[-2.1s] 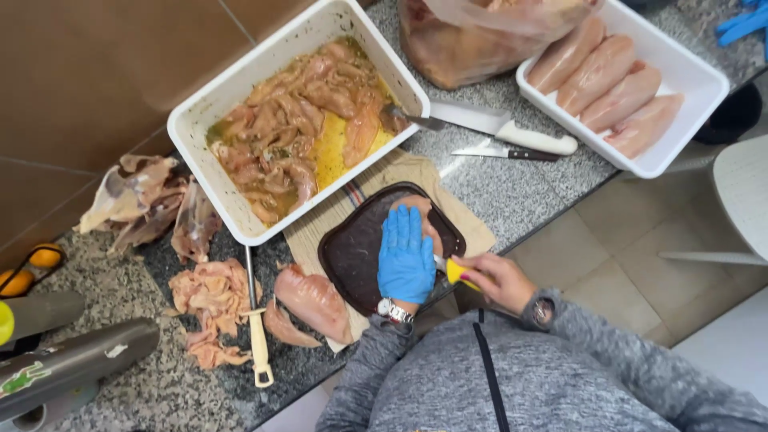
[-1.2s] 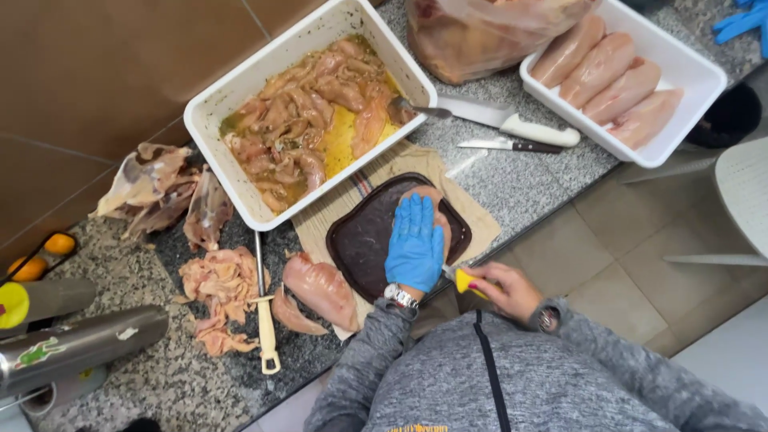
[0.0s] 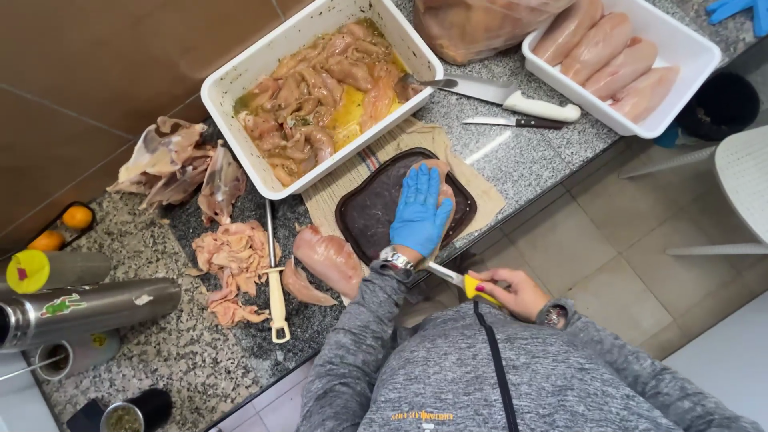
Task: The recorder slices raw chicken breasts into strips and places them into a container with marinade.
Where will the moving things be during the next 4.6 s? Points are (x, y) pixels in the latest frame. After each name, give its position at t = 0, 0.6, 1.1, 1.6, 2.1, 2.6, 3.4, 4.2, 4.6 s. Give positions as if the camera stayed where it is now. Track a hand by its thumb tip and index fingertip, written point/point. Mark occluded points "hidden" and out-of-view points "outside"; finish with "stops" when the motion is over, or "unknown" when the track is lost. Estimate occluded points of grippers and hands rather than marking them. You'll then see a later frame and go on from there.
yellow-handled knife: (468, 284) (542, 204) (505, 156) stops
metal fork: (430, 83) (430, 83) (430, 83) (421, 91) (335, 55) (327, 117) (365, 104) (282, 83) (271, 104)
thin raw chicken slice: hidden hidden (410, 195) (306, 193) (194, 156) (188, 115) (214, 55) (253, 74) (253, 74)
left hand: (448, 204)/(435, 170) (422, 190)/(428, 173) (423, 200)/(414, 192) (298, 189)/(295, 189) (171, 144)/(167, 153) (156, 102)/(160, 111) (198, 35)/(198, 47) (208, 95)/(206, 96) (183, 169)/(176, 163)
right hand: (482, 287)/(475, 277) (560, 219)/(559, 208) (509, 163)/(521, 127) (448, 111)/(419, 92) (349, 51)/(347, 48) (338, 100)/(322, 105) (390, 98)/(369, 95) (304, 83)/(284, 77) (285, 99)/(275, 101)

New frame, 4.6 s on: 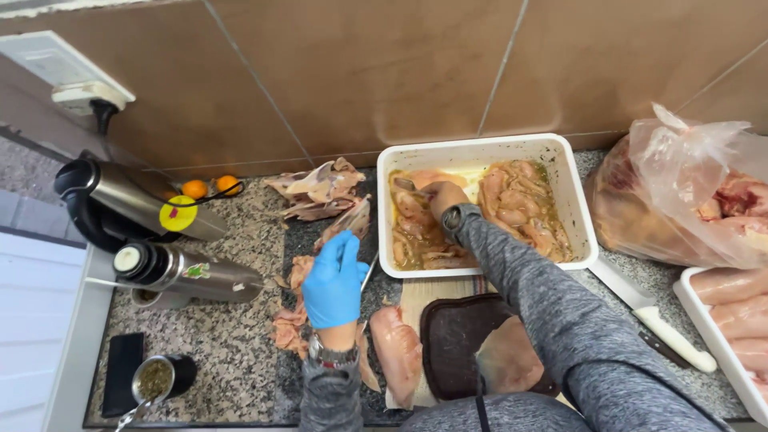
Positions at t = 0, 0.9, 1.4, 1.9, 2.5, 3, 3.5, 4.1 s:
yellow-handled knife: (604, 367) (604, 367) (604, 367) (604, 367) (608, 361) (594, 411) (583, 381) (570, 381)
metal fork: (418, 191) (503, 182) (450, 201) (578, 247) (580, 253) stops
left hand: (354, 245)/(348, 234) (361, 291)/(350, 266) (376, 296)/(371, 280) (498, 351)/(507, 340) (529, 330)/(528, 296) (547, 388)/(541, 337) (554, 385)/(544, 332) (553, 384)/(550, 335)
right hand: (433, 196)/(424, 192) (509, 205)/(510, 190) (461, 223)/(452, 204) (590, 267)/(582, 257) (611, 387)/(633, 370) outside/(610, 410) (598, 399)/(594, 376) (590, 394)/(577, 376)

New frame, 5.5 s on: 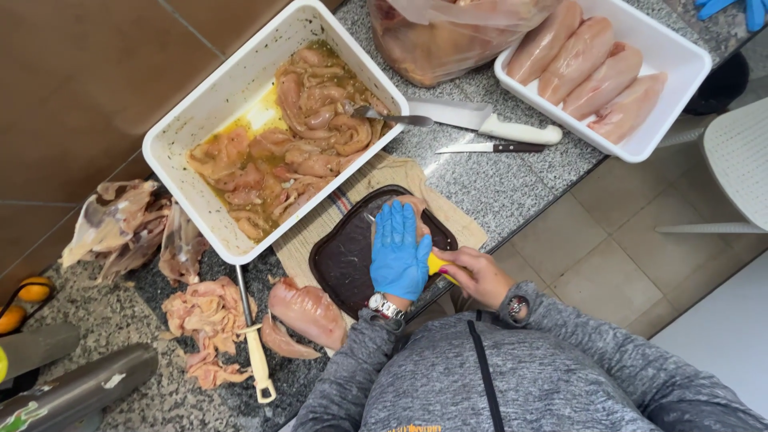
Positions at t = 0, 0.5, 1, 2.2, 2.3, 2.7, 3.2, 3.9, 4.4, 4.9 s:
yellow-handled knife: (433, 262) (446, 284) (436, 281) (538, 282) (536, 270) (500, 264) (428, 291) (510, 238) (496, 200) (496, 200)
metal fork: (394, 116) (394, 116) (394, 116) (394, 116) (394, 116) (394, 116) (394, 116) (394, 116) (394, 116) (371, 97)
thin raw chicken slice: hidden hidden hidden hidden hidden (398, 207) (356, 254) (251, 286) (206, 261) (206, 244)
left hand: (430, 238)/(409, 205) (430, 240)/(410, 207) (429, 240)/(410, 205) (419, 222)/(399, 222) (427, 212)/(401, 213) (387, 213)/(383, 210) (316, 237)/(319, 239) (246, 303)/(243, 291) (174, 267)/(176, 257) (164, 249)/(156, 246)
right hand: (444, 270)/(433, 251) (461, 293)/(449, 275) (449, 289)/(439, 269) (560, 296)/(549, 274) (557, 284)/(547, 262) (519, 274)/(507, 253) (444, 301)/(432, 275) (523, 252)/(526, 233) (444, 173)/(428, 133) (381, 96)/(378, 94)

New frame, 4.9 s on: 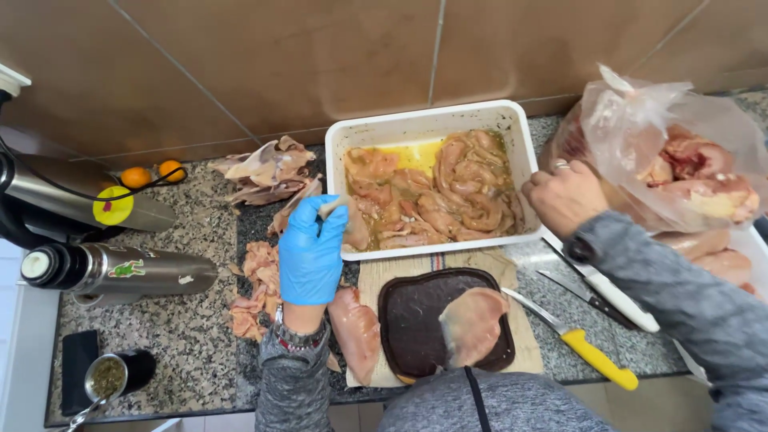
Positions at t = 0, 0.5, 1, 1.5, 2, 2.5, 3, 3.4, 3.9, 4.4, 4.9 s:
metal fork: (524, 192) (441, 153) (424, 205) (378, 212) (446, 160) (423, 222) (413, 225) (381, 241) (453, 204) (415, 221) (513, 202)
thin raw chicken slice: (349, 221) (350, 217) (343, 211) (339, 204) (377, 207) (397, 224) stops
left hand: (341, 211)/(335, 204) (337, 201)/(332, 194) (332, 196)/(326, 185) (332, 193)/(326, 183) (375, 196)/(376, 190) (350, 204)/(348, 205) (306, 245)/(294, 237) (285, 287)/(279, 278) (280, 288)/(276, 278) (293, 286)/(289, 275) (335, 291)/(329, 281)
right hand: (539, 199)/(537, 195) (470, 164)/(469, 153) (441, 203)/(437, 201) (407, 205)/(394, 198) (471, 157)/(462, 155) (444, 223)/(433, 216) (426, 225)/(413, 219) (407, 230)/(401, 229) (473, 208)/(465, 205) (427, 230)/(423, 224) (518, 215)/(517, 212)

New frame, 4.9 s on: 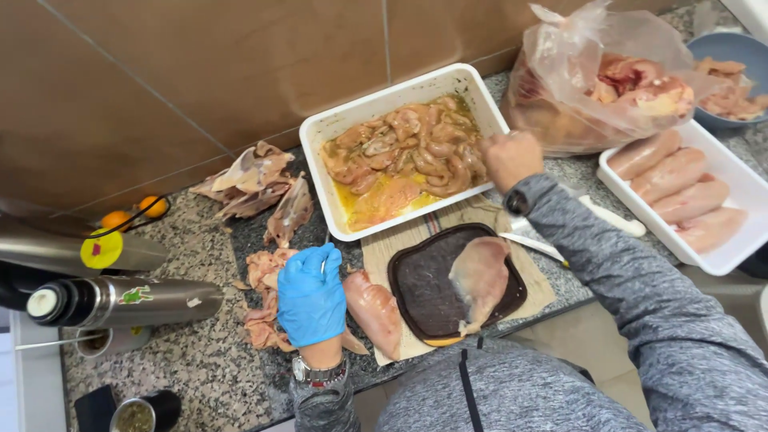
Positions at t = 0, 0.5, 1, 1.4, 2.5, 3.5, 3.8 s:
yellow-handled knife: (560, 258) (560, 258) (560, 258) (560, 258) (598, 261) (594, 363) (544, 315)
metal fork: (480, 146) (393, 195) (372, 199) (379, 213) stops
raw chicken breast: (480, 277) (480, 277) (480, 277) (480, 277) (486, 302) (473, 292) (492, 255)
left hand: (335, 256)/(327, 249) (353, 260)/(346, 255) (343, 275)/(335, 268) (372, 272)/(369, 253) (499, 292)/(496, 280) (497, 272)/(495, 227) (479, 248)/(477, 220)
right hand: (487, 155)/(485, 153) (411, 207)/(414, 201) (381, 218)/(381, 212) (425, 245)/(405, 224) (614, 275)/(613, 266) (598, 372)/(595, 374) (542, 338)/(559, 334)

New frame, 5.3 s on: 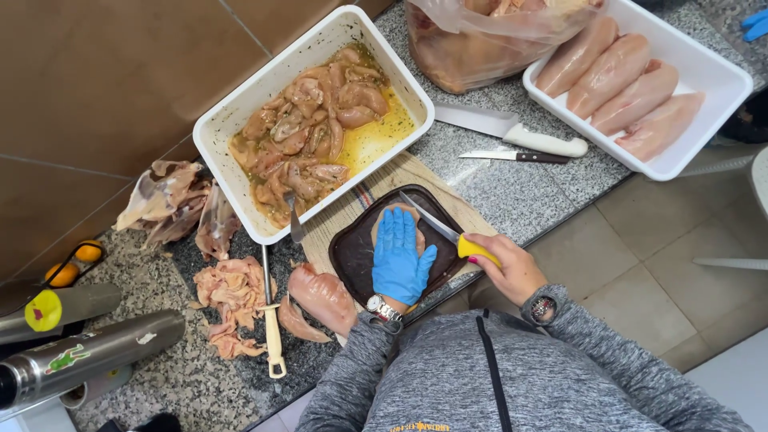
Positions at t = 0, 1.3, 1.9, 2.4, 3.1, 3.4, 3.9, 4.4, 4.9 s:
yellow-handled knife: (463, 245) (458, 264) (439, 269) (429, 272) (444, 324) (475, 353) (503, 323) (437, 297) (411, 303)
left hand: (434, 248)/(406, 213) (436, 245)/(419, 211) (430, 242)/(412, 209) (429, 244)/(413, 209) (431, 238)/(416, 206) (405, 224)/(404, 209) (419, 220)/(412, 214) (346, 227)/(354, 222) (348, 244)/(349, 239)
right hand: (474, 258)/(468, 233) (475, 280)/(465, 255) (457, 283)/(446, 260) (444, 284)/(436, 260) (457, 336)/(455, 314) (490, 362)/(484, 336) (512, 338)/(511, 310) (450, 304)/(445, 277) (424, 310)/(420, 283)

